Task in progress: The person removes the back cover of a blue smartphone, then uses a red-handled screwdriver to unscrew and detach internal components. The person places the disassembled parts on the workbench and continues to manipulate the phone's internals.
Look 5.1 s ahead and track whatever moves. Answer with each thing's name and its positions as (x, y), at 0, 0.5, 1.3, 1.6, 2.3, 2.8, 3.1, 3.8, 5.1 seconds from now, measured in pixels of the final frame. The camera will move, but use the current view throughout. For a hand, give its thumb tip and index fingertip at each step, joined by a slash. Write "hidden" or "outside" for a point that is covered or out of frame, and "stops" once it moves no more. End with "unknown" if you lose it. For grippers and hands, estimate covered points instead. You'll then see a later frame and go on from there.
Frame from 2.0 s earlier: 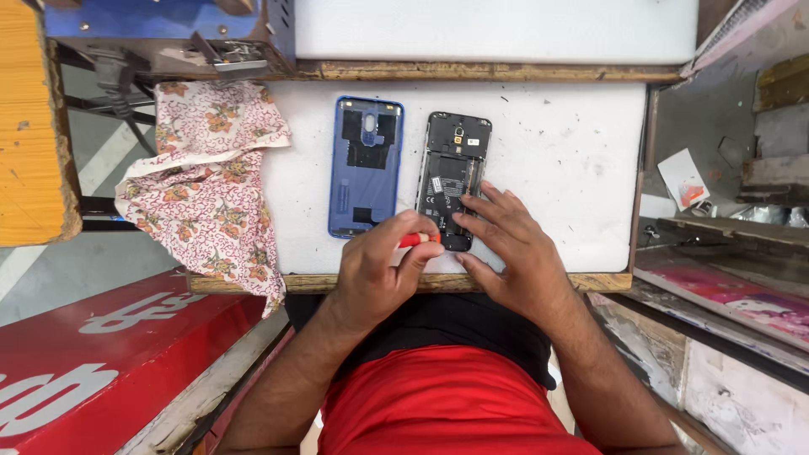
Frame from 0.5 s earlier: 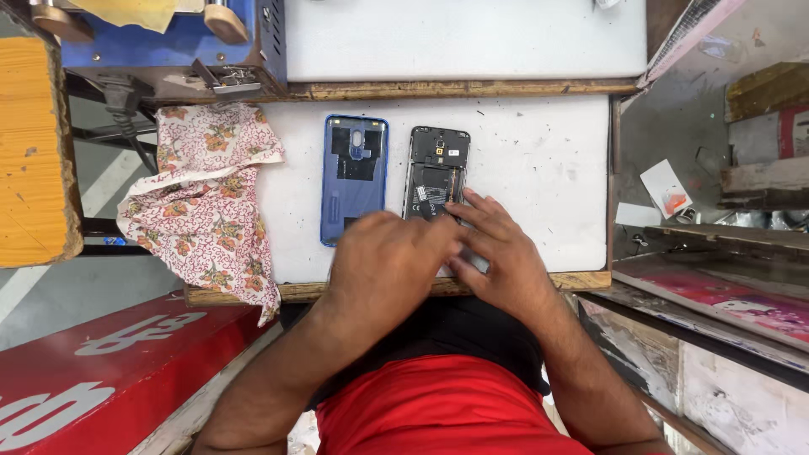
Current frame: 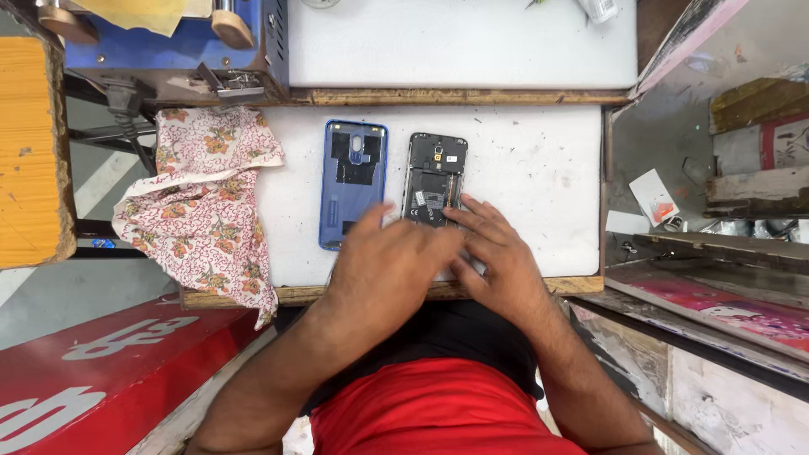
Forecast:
red-handled screwdriver: hidden hidden (395, 244) (342, 252) (284, 256) (399, 260) (402, 256) hidden hidden
left hand: (443, 257)/(452, 238) (448, 265)/(462, 236) (413, 246)/(396, 220) (364, 249)/(338, 233) (305, 253)/(254, 234) (415, 261)/(390, 241) (421, 257)/(403, 238) (433, 281)/(435, 269) (425, 272)/(433, 256)
right hand: (459, 261)/(445, 231) (453, 261)/(446, 235) (441, 258)/(439, 236) (431, 249)/(436, 238) (399, 226)/(375, 217) (476, 252)/(456, 235) (480, 251)/(452, 234) (474, 251)/(449, 234) (470, 253)/(446, 240)

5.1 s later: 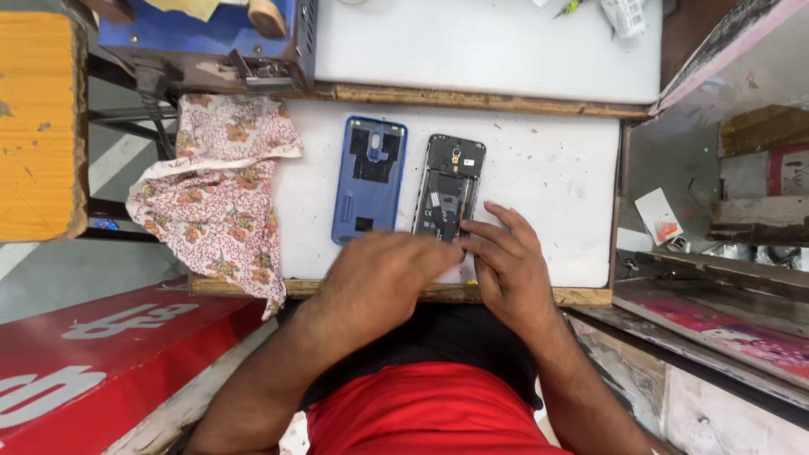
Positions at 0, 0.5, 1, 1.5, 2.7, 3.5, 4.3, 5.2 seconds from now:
red-handled screwdriver: hidden hidden (416, 250) (410, 252) (348, 237) (418, 249) (464, 250) hidden
left hand: (439, 269)/(449, 254) (432, 268)/(452, 239) (430, 261)/(425, 222) (429, 263)/(418, 225) (370, 238)/(339, 207) (437, 257)/(411, 224) (467, 260)/(460, 239) (474, 267)/(496, 251)
right hand: (483, 255)/(461, 240) (489, 259)/(464, 243) (478, 257)/(460, 241) (474, 253)/(461, 241) (422, 238)/(424, 229) (502, 245)/(477, 220) (497, 251)/(464, 226) (544, 170)/(527, 151)

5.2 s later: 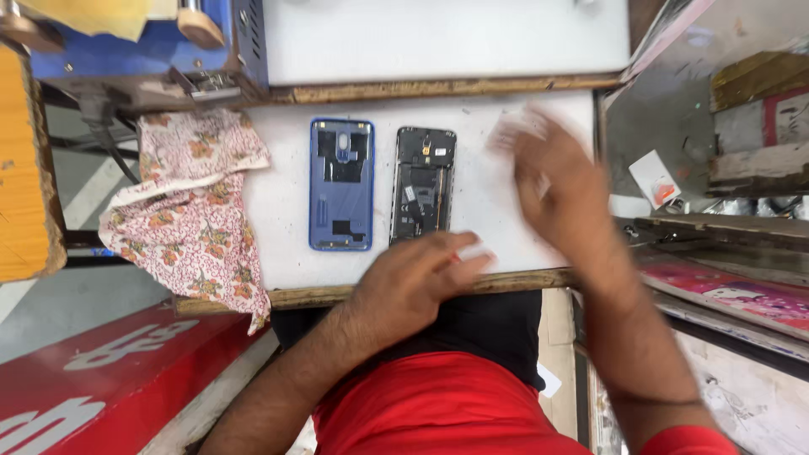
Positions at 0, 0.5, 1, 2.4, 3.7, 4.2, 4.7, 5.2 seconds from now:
red-handled screwdriver: hidden hidden (464, 269) hidden hidden (364, 257) (317, 269) (284, 259)
left hand: (459, 268)/(477, 253) (450, 259)/(479, 240) (463, 276)/(474, 263) (456, 259)/(474, 245) (455, 256)/(467, 233) (385, 260)/(363, 239) (336, 269)/(307, 252) (301, 260)/(257, 241)

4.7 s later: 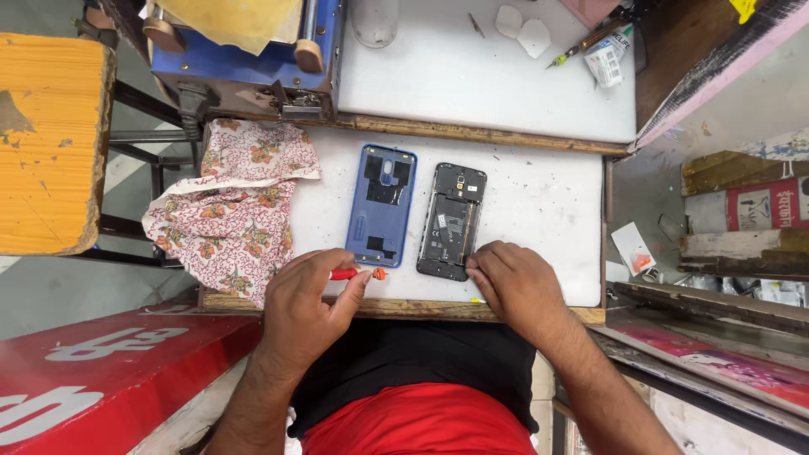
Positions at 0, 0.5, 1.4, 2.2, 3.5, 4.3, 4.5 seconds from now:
red-handled screwdriver: (350, 273) (324, 259) (451, 275) (427, 285) (434, 279) (370, 265) (347, 249)
small black speaker module: (441, 269) (441, 269) (441, 269) (441, 269) (457, 276) (404, 240) (387, 228)
left hand: (367, 276)/(346, 255) (337, 262)/(305, 238) (468, 283)/(458, 252) (427, 293)/(427, 261) (419, 287)/(424, 258) (377, 267)/(381, 253) (358, 249)/(349, 235)
right hand: (470, 273)/(475, 264) (407, 240)/(414, 231) (498, 276)/(473, 259) (471, 290)/(478, 272) (472, 285)/(479, 271) (493, 280)/(497, 276) (502, 267)/(500, 260)

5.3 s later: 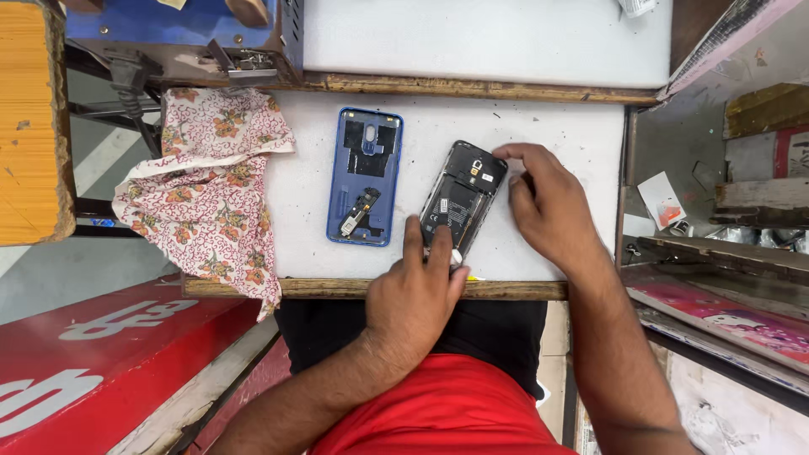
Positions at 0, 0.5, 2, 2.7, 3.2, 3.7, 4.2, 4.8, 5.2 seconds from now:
red-handled screwdriver: (454, 259) (407, 209) hidden hidden hidden hidden hidden hidden hidden
left hand: (465, 275)/(438, 228) (421, 235)/(417, 189) (491, 251)/(498, 238) (488, 242)/(504, 222) (486, 237)/(501, 220) (482, 245)/(509, 227) (496, 245)/(513, 229) (485, 241)/(508, 222) (493, 236)/(502, 214)
right hand: (521, 181)/(503, 152) (517, 230)/(511, 212) (496, 249)/(497, 235) (492, 247)/(496, 230) (491, 248)/(496, 233) (442, 349)/(438, 343) (431, 281)/(420, 260) (389, 308)/(375, 271) (508, 216)/(509, 205)

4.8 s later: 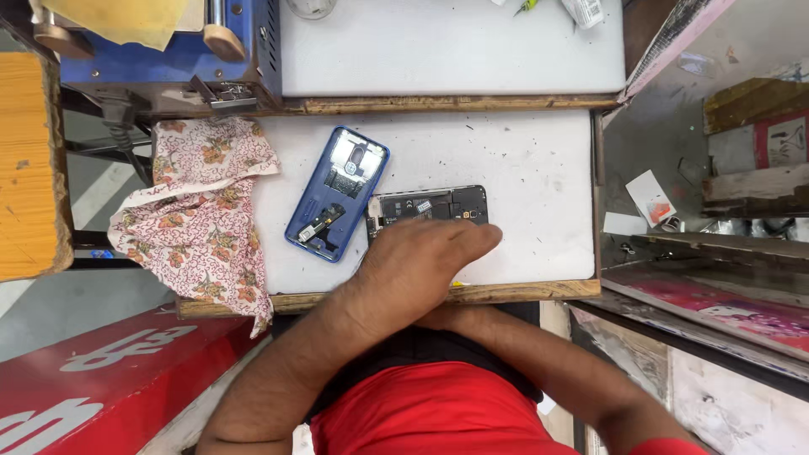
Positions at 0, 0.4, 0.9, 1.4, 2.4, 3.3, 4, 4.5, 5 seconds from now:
red-handled screwdriver: hidden hidden (419, 229) (286, 253) (347, 223) (454, 188) hidden hidden hidden
left hand: (470, 246)/(490, 228) (478, 241)/(485, 220) (443, 234)/(418, 199) (312, 243)/(261, 229) (362, 219)/(318, 187) (472, 194)/(458, 156) (471, 196)/(489, 174) (490, 194)/(487, 173) (487, 192)/(486, 168)
right hand: (389, 318)/(375, 283) (501, 226)/(501, 216) (638, 228)/(637, 225) (354, 243)/(352, 224) (516, 222)/(530, 186) (513, 218)/(527, 177) (604, 219)/(574, 191) (613, 228)/(580, 199) (591, 218)/(570, 205)

